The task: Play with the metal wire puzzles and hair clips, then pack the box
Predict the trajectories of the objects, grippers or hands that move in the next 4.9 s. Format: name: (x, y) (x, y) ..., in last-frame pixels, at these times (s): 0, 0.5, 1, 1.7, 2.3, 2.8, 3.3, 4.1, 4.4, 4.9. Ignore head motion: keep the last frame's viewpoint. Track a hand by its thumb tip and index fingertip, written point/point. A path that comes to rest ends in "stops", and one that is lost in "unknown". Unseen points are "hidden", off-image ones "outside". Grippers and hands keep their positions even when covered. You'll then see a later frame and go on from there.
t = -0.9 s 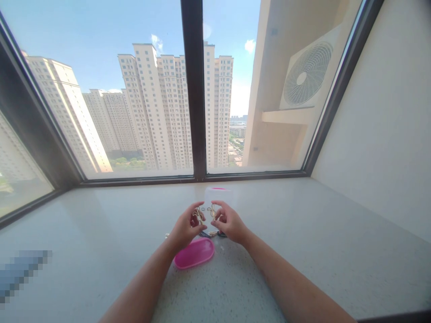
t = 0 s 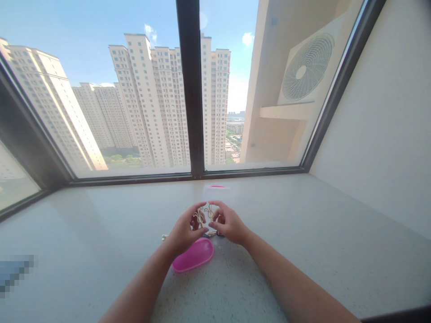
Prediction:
left hand: (207, 229)/(206, 205) (200, 223)/(201, 201) (201, 224)/(203, 201) (205, 224)/(206, 204) (207, 225)/(206, 214) (206, 225)/(205, 211) (208, 228)/(206, 211) (208, 227)/(209, 215) (207, 225)/(207, 213) (207, 227)/(206, 210)
right hand: (211, 225)/(209, 205) (210, 227)/(210, 205) (211, 225)/(213, 206) (217, 224)/(214, 205) (215, 227)/(210, 206) (211, 233)/(206, 208) (212, 225)/(209, 202) (209, 232)/(205, 214) (210, 232)/(208, 209) (209, 234)/(207, 207)

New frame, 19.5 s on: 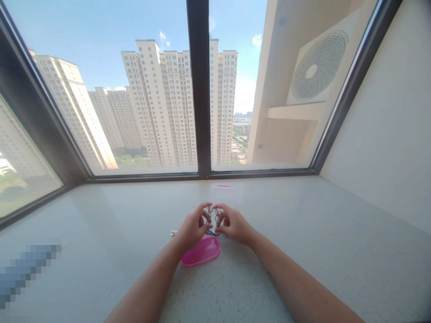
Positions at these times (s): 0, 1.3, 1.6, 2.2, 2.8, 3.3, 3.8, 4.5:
metal wire puzzle: (218, 217) (219, 211) stops
right hand: (217, 232)/(213, 210) (219, 224)/(213, 203) (222, 224)/(214, 205) (222, 222)/(216, 203) (222, 221)/(215, 202) (223, 219)/(216, 201) (222, 220)/(216, 202) (220, 223)/(215, 202)

